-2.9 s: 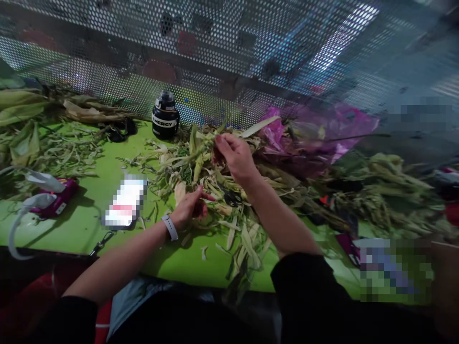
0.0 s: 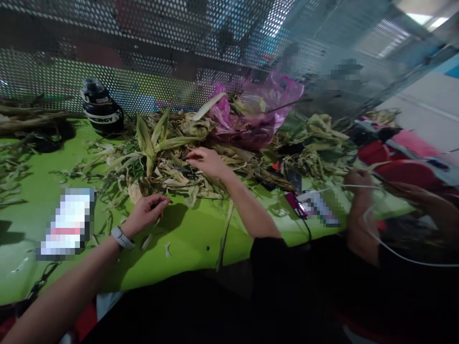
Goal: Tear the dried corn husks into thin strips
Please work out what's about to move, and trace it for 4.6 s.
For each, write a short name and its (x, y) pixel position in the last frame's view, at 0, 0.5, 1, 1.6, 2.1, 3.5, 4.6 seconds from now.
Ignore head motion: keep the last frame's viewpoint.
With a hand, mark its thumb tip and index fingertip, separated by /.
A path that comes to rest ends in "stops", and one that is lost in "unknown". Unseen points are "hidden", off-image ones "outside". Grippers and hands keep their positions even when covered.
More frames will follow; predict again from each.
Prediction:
green corn husk cluster: (151, 143) (156, 128) (161, 186) (158, 191) (159, 200) (173, 210) (165, 201)
left hand: (169, 203)/(170, 205) (167, 202)/(168, 204) (140, 179)/(159, 180) (162, 193)/(167, 190) (167, 190)/(168, 192) (181, 209)/(182, 207) (170, 191)/(161, 189)
right hand: (187, 161)/(186, 158) (183, 131)/(179, 128) (185, 177)/(181, 175) (189, 191)/(183, 187) (179, 197)/(178, 191) (183, 187)/(177, 169) (174, 200)/(172, 193)

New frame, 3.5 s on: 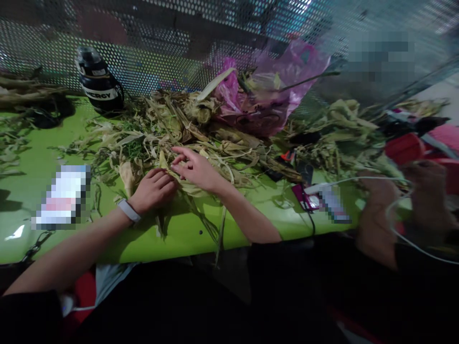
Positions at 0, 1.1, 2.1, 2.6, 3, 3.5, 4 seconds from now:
green corn husk cluster: (166, 191) (157, 183) (162, 188) (161, 196) (161, 198) stops
long pale corn husk leaf: hidden hidden hidden (208, 143) (200, 144) (199, 176) (187, 204)
left hand: (175, 191)/(176, 189) (163, 171)/(154, 169) (166, 180)/(165, 167) (168, 179)/(169, 176) stops
right hand: (175, 166)/(171, 148) (168, 182)/(167, 175) (172, 166)/(170, 168) (172, 167)/(171, 167) (169, 174)/(174, 171) (169, 174)/(177, 183) (165, 182)/(172, 185)

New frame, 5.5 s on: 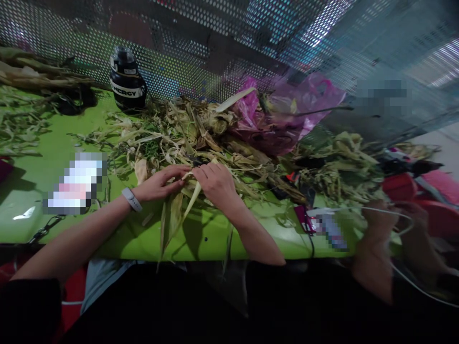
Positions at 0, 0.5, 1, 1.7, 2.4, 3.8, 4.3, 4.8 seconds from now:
green corn husk cluster: (176, 199) (180, 202) (180, 197) (180, 194) (171, 196) (183, 162) (171, 185) (156, 178)
long pale corn husk leaf: (194, 196) (191, 200) (193, 177) (185, 207) (175, 230) (280, 166) (217, 210) (255, 173)
left hand: (185, 184)/(188, 183) (184, 183)/(187, 178) (180, 181)/(185, 172) (178, 174)/(186, 165) (175, 174)/(176, 167) (170, 159)/(173, 146) (183, 172)/(180, 170) (121, 123)/(122, 132)
right hand: (197, 173)/(196, 175) (187, 187)/(188, 191) (191, 175)/(193, 181) (191, 181)/(191, 181) (182, 186)/(177, 182) (225, 153)/(221, 157) (192, 173)/(188, 175) (243, 137)/(235, 143)

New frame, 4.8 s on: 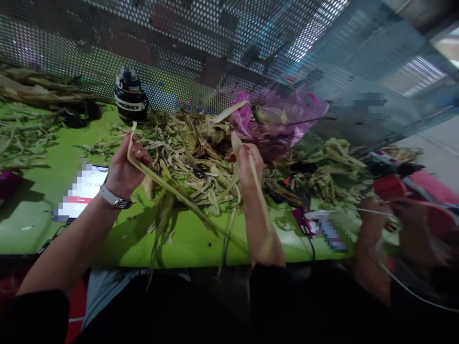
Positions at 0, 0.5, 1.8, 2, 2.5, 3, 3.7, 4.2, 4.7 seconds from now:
green corn husk cluster: (164, 185) (166, 185) (169, 209) stops
long pale corn husk leaf: (255, 179) (207, 182) (195, 149) (201, 155) (198, 159) (196, 165) (192, 162) (191, 168) (193, 170)
left hand: (133, 136)/(133, 144) (131, 141)/(119, 143) (190, 193)/(185, 183) (190, 185)/(185, 178) (191, 193)/(183, 177) (186, 180)/(181, 184) (189, 185)/(183, 185) (188, 193)/(185, 196) (187, 194)/(189, 196)
right hand: (242, 146)/(235, 151) (203, 162)/(197, 159) (187, 174)/(186, 169) (194, 165)/(192, 170) (191, 169)/(192, 183) (189, 174)/(193, 188) (187, 189)/(186, 189) (189, 194)/(190, 196) (188, 193)/(183, 197)

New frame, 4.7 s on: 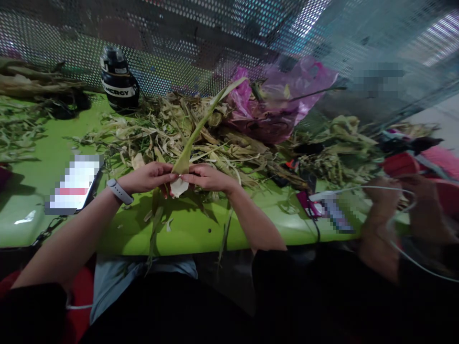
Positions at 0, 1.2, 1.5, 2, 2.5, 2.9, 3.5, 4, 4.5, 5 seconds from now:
long pale corn husk leaf: (186, 154) (238, 143) (222, 136) (197, 177) (181, 170) (173, 169) (184, 175) (190, 175) (193, 175) (183, 151)
narrow green corn husk piece: hidden (119, 126) (127, 117) (190, 145) (168, 160) (138, 141) (169, 173) (152, 152) (159, 155) hidden
left hand: (179, 180)/(183, 182) (110, 122)/(111, 126) (144, 138)/(141, 143) (182, 177)/(180, 181) (174, 170)/(173, 167) (131, 132)/(126, 138) (173, 159)/(165, 171) (169, 162)/(163, 159) (196, 186)/(188, 194) (186, 180)/(178, 184)
right hand: (181, 179)/(177, 183) (241, 137)/(240, 144) (214, 144)/(217, 150) (177, 175)/(178, 165) (178, 170)/(176, 160) (183, 175)/(175, 170) (189, 165)/(182, 164) (190, 168)/(185, 166) (189, 169)/(185, 168) (179, 163)/(190, 164)

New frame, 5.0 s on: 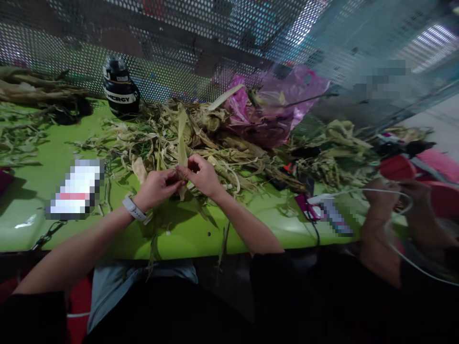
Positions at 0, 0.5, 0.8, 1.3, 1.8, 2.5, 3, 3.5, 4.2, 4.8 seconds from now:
long pale corn husk leaf: (183, 155) (183, 156) (187, 157) (190, 177) (183, 160) (181, 164) (178, 147) (196, 147) (190, 152) (186, 165)
left hand: (186, 183)/(178, 188) (188, 181)/(179, 176) (189, 193)/(180, 196) (187, 200)/(180, 202) (184, 182)/(181, 185) (184, 186)/(180, 189) (175, 162)/(172, 167) (166, 175)/(156, 177) (155, 158)/(147, 164) (171, 181)/(177, 179)
right hand: (179, 167)/(189, 167) (180, 165)/(186, 166) (180, 165)/(187, 169) (221, 134)/(215, 147) (180, 175)/(183, 179) (186, 184)/(188, 186) (186, 163)/(190, 167) (197, 156)/(201, 160) (192, 162)/(197, 165) (192, 172)/(195, 173)

